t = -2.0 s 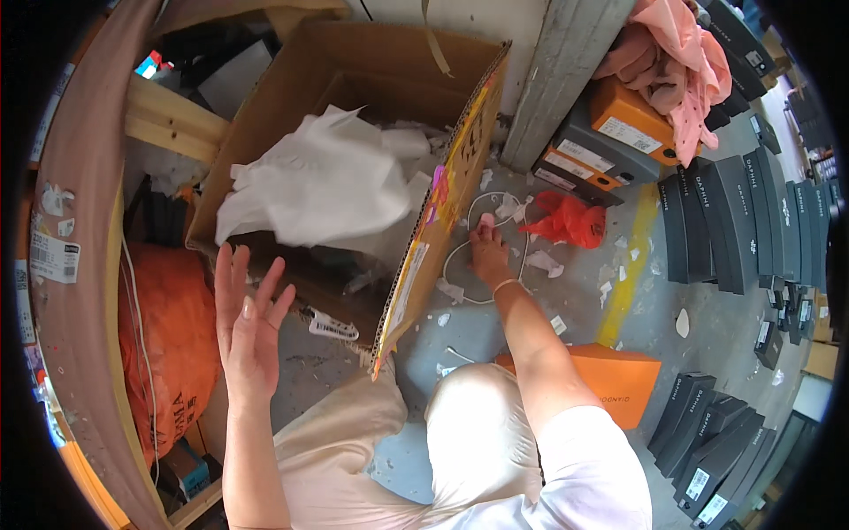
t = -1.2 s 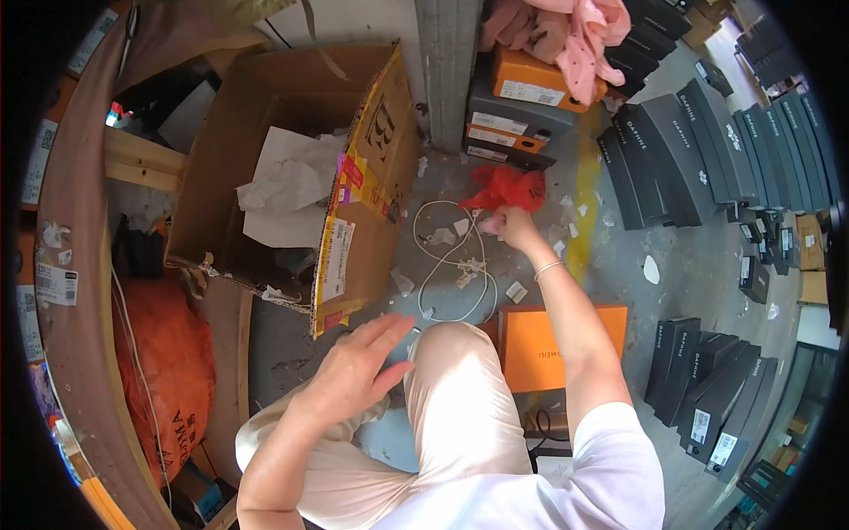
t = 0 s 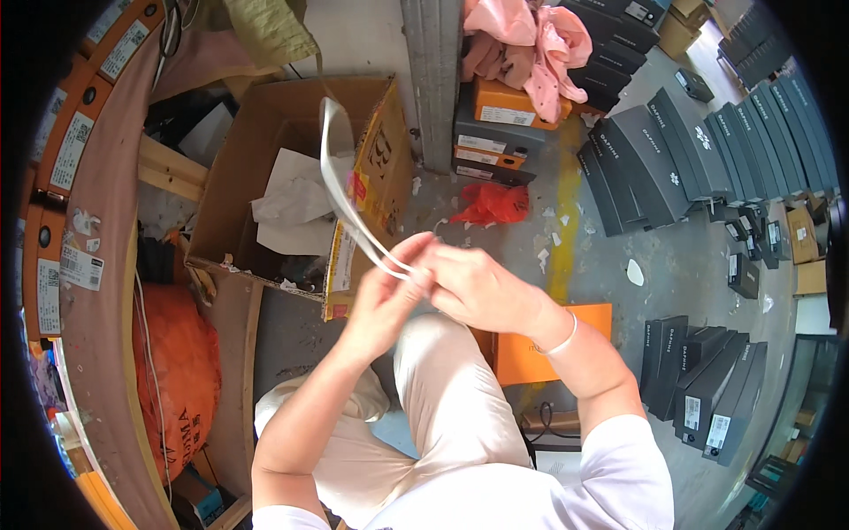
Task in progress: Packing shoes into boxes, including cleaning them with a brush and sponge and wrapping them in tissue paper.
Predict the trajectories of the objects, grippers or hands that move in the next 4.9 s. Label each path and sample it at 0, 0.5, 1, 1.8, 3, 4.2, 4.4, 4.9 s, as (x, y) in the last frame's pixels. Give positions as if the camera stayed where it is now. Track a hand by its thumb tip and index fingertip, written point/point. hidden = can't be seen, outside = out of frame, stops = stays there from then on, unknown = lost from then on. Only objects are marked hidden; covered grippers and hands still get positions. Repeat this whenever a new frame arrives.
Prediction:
white charging cable: (361, 232) (184, 468) (195, 318) (243, 69) hidden hidden hidden hidden
pink and white paper scraps: hidden (346, 84) (270, 214) hidden hidden hidden hidden hidden
left hand: (421, 269)/(419, 237) (113, 459)/(120, 442) (192, 315)/(234, 300) (169, 132)/(266, 186) unknown
right hand: (430, 292)/(424, 279) (359, 121)/(358, 87) (286, 376)/(271, 352) (56, 186)/(129, 236) unknown

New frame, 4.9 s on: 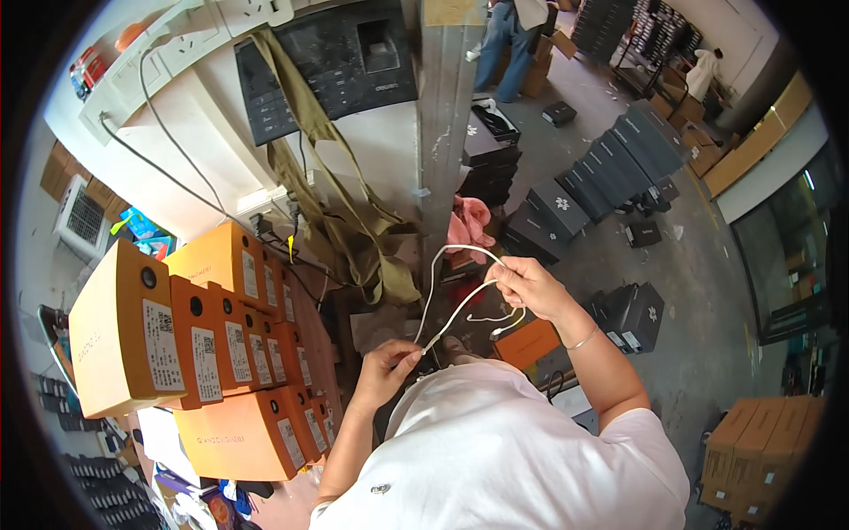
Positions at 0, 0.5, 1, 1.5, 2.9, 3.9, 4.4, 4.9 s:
white charging cable: (464, 285) (543, 271) (513, 255) (487, 278) (430, 231) (424, 232) (417, 225) (407, 226)
left hand: (420, 356)/(418, 343) (471, 340)/(466, 340) (457, 300)/(476, 298) (430, 284)/(437, 274) (237, 137)/(242, 103) (267, 35)/(247, 60) (259, 42)/(250, 41) (257, 36)/(250, 28)
right hand: (497, 267)/(489, 282) (534, 233)/(518, 238) (551, 236)/(535, 240) (542, 260)/(526, 269) (541, 223)/(536, 229) (487, 220)/(483, 224) (472, 220)/(469, 222) (468, 221)/(465, 223)

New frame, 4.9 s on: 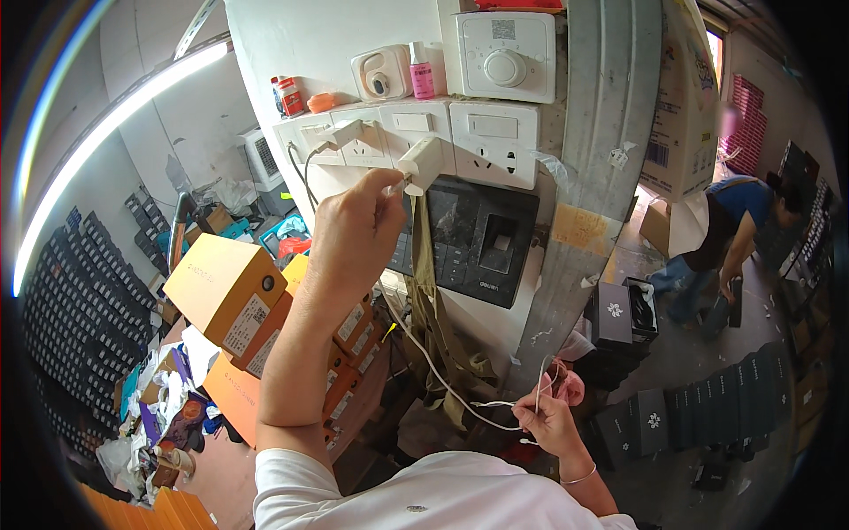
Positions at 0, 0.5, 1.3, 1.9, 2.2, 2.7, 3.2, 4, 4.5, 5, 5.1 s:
white charging cable: (451, 390) (454, 387) (500, 313) (456, 352) (419, 382) stops
orange shoebox base: hidden hidden (181, 525) (181, 525) (181, 525) (175, 512) (176, 486) (216, 482) (161, 469) stops
orange shoebox lid: hidden hidden (179, 524) (179, 524) (179, 524) (187, 516) (193, 483) (227, 479) (159, 501) (184, 521) (184, 521)
left hand: (396, 195)/(398, 179) (401, 189)/(396, 138) (383, 492)/(369, 466) outside outside outside (199, 506)/(220, 505) (234, 502)/(243, 503) (182, 525)/(175, 520) (230, 490)/(222, 480) (238, 496)/(234, 489)
right hand: (515, 410)/(515, 409) (512, 409)/(512, 407) (578, 439)/(581, 441) outside outside (206, 524)/(211, 512) (210, 480)/(220, 477) (249, 472)/(265, 478) (225, 480)/(225, 470) (228, 465)/(218, 453) (222, 463)/(208, 445)

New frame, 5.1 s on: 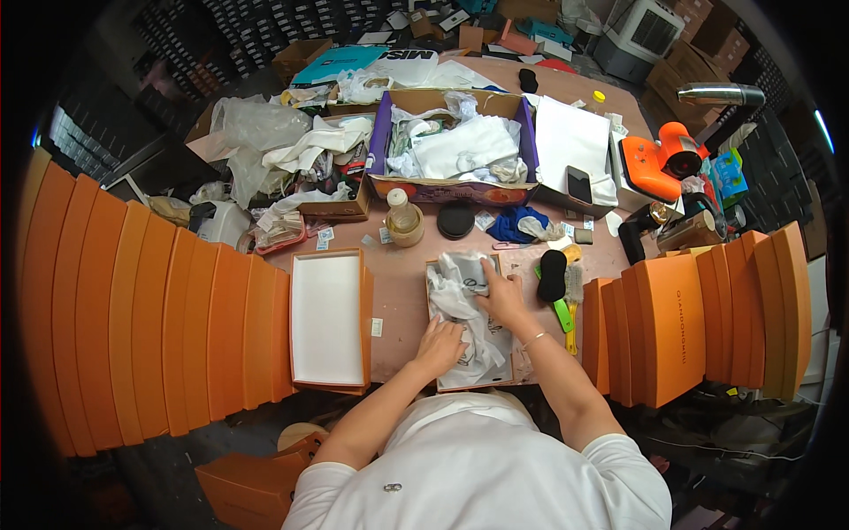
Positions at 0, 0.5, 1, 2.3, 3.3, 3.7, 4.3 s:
white printed dust bag: (471, 311) (478, 283) (489, 346) (401, 275) stops
white printed dust bag: hidden hidden (470, 274) (470, 274) (470, 274) (457, 297) (454, 265)
black sandal with beige straps: (471, 305) (475, 308) (483, 346) (441, 313) (432, 310) (400, 320) hidden
left hand: (466, 345)/(461, 328) (449, 301)/(461, 298) (438, 358)/(438, 340) (419, 286)/(458, 294) (399, 298)/(414, 294) (402, 314)/(387, 296) (395, 273)/(415, 266)
right hand: (482, 292)/(485, 256) (495, 299)/(504, 276) (522, 346)/(504, 316) (456, 306)/(461, 293) (471, 313)/(461, 305) (457, 326)/(464, 314) (440, 320)/(431, 310)

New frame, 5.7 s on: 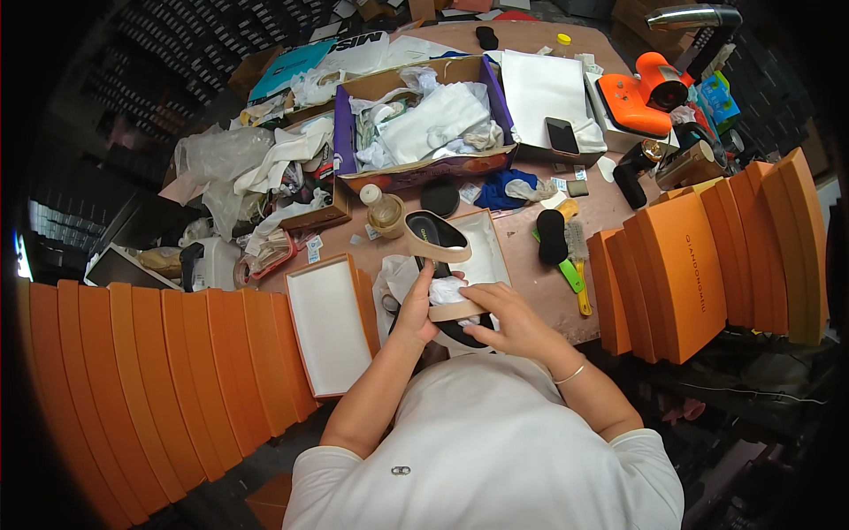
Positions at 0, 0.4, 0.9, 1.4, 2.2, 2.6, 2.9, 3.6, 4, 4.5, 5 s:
black sandal with beige straps: hidden hidden hidden hidden (408, 351) (408, 351) (407, 348) (405, 343) (404, 341) (412, 343) (388, 347)
black sandal with beige straps: (447, 278) (428, 304) (429, 276) (406, 256) (368, 272) (399, 289) (429, 299) (397, 321) (310, 337) stops
crumpled white tissue wad: (447, 290) (475, 300) (475, 300) (475, 300) (475, 300) (462, 288) (434, 325) hidden hidden (314, 349) (314, 349)
green-handled brush: (569, 273) (562, 263) (539, 256) (494, 255) (539, 227) (565, 264) stops
black sponge: (550, 237) (550, 237) (550, 237) (550, 237) (550, 237) (550, 237) (550, 237) (550, 237) (550, 237) (550, 237) (509, 226)
left hand: (428, 262)/(453, 267) (421, 295)/(424, 290) (421, 267)/(424, 261) (386, 247)/(403, 237) (336, 262)/(362, 250) (365, 276)/(394, 266) (402, 282)/(430, 279) (370, 311)/(393, 312) (365, 333)/(361, 319) (420, 325)/(397, 309) (369, 332)/(390, 315)
right hand: (478, 317)/(472, 284) (545, 280)/(552, 260) (539, 268)/(546, 250) (517, 293)/(508, 265) (548, 259)/(551, 234) (465, 307)/(457, 282) (449, 324)/(435, 315) (398, 378)/(410, 362) (407, 332)/(405, 327) (520, 297)/(515, 293) (502, 233)/(519, 213)

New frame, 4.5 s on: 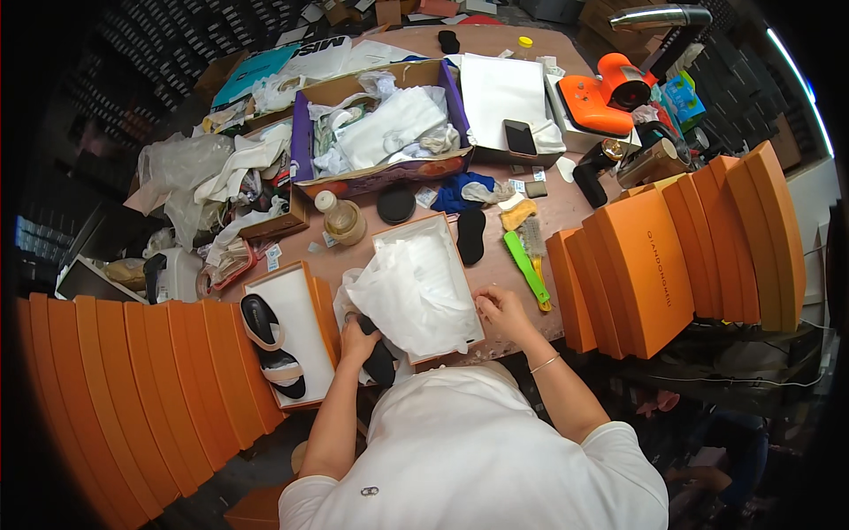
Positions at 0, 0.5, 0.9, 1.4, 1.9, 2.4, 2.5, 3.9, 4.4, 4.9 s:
black sandal with beige straps: (373, 350) (345, 355) (358, 309) (353, 286) (380, 318) (390, 319) (387, 324) (407, 289) stops
black sandal with beige straps: (272, 346) (272, 346) (272, 346) (272, 346) (272, 346) (272, 346) (272, 346) (267, 347) (331, 305) (347, 321)
black sponge: (470, 236) (465, 232) (431, 201) (386, 301) (366, 301) (365, 274) (363, 284) (392, 199) (359, 344) (364, 358)
left hand: (381, 332)/(357, 315) (326, 340)/(346, 322) (334, 298)/(363, 286) (323, 275)/(357, 267) (339, 289)/(373, 283) (357, 297)/(390, 284) (353, 304)/(385, 289) (271, 334)/(239, 322) (293, 279)/(325, 270) (310, 284)/(344, 283)
right hand: (478, 300)/(473, 297) (459, 237)/(477, 216) (442, 214)/(434, 190) (400, 304)/(387, 287) (386, 336)/(386, 331) (372, 283)/(372, 271) (373, 301)/(368, 285) (403, 205)/(394, 190) (368, 328)/(359, 314) (369, 367)/(366, 362)

